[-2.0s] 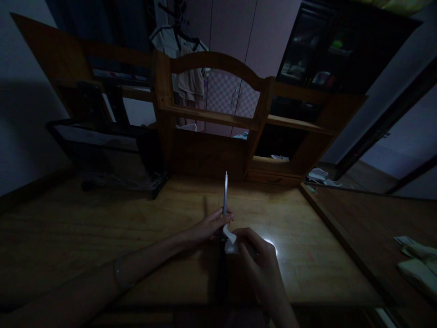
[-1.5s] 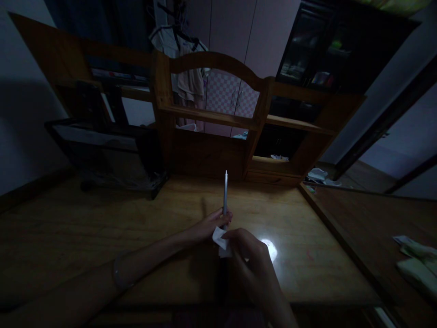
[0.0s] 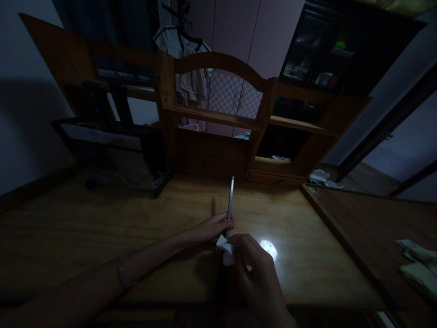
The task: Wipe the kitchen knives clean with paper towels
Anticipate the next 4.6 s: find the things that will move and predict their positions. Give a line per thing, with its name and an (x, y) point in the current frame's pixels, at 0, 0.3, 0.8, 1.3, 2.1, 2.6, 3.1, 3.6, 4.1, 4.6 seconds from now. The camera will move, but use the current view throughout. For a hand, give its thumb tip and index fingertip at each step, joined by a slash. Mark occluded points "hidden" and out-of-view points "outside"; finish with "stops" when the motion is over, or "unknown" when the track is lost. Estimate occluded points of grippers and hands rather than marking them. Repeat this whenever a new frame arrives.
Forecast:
white paper towel: (226, 249) (226, 250) (224, 246) (223, 247) (223, 243) (228, 241) (228, 244) (227, 244) (227, 244) (227, 240)
left hand: (237, 222)/(233, 226) (238, 227)/(235, 233) (238, 229)/(235, 234) (238, 229)/(235, 234) (239, 224)/(232, 234) (239, 223)/(233, 232) (239, 224)/(232, 233) (238, 224)/(232, 235) (239, 225)/(232, 234) (237, 221)/(232, 231)
right hand: (239, 251)/(228, 249) (239, 248)/(228, 248) (238, 250)/(227, 245) (235, 259)/(226, 249) (232, 247)/(222, 240) (237, 242)/(229, 236) (239, 245)/(229, 241) (237, 245)/(227, 243) (237, 248)/(228, 247) (240, 247)/(228, 237)

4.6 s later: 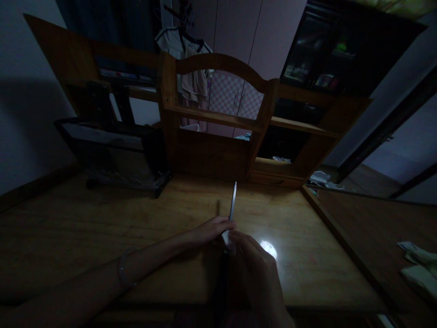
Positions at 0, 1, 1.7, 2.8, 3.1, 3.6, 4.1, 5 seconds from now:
white paper towel: (227, 241) (233, 244) (229, 239) (232, 244) (233, 251) (234, 253) (235, 253) (232, 279)
left hand: (238, 222)/(232, 231) (236, 223)/(235, 231) (237, 220)/(232, 227) (236, 219)/(231, 225) (237, 222)/(232, 226) (238, 221)/(231, 226) (236, 217)/(230, 222) (234, 216)/(230, 222)
right hand: (240, 248)/(228, 238) (249, 261)/(236, 240) (248, 254)/(228, 237) (250, 259)/(232, 244) (251, 268)/(230, 250) (253, 279)/(233, 256) (251, 275)/(232, 251) (240, 312)/(227, 290)

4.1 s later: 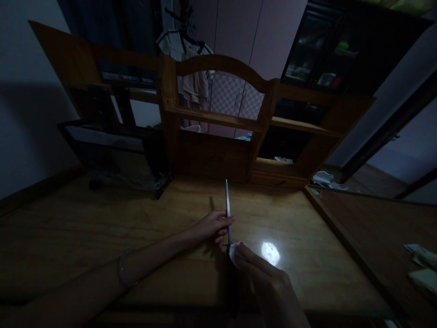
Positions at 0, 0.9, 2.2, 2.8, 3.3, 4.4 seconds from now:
white paper towel: (235, 254) (232, 282) hidden hidden (241, 268) (249, 269)
left hand: (236, 218)/(230, 223) (234, 217)/(230, 223) (230, 210)/(233, 225) (230, 209)/(229, 223) (228, 208)/(215, 235) (237, 243)/(249, 238)
right hand: (251, 277)/(232, 253) (240, 315)/(226, 293) (226, 255)/(222, 252) (227, 258)/(225, 258) (229, 259)/(227, 257) (233, 256)/(233, 259)

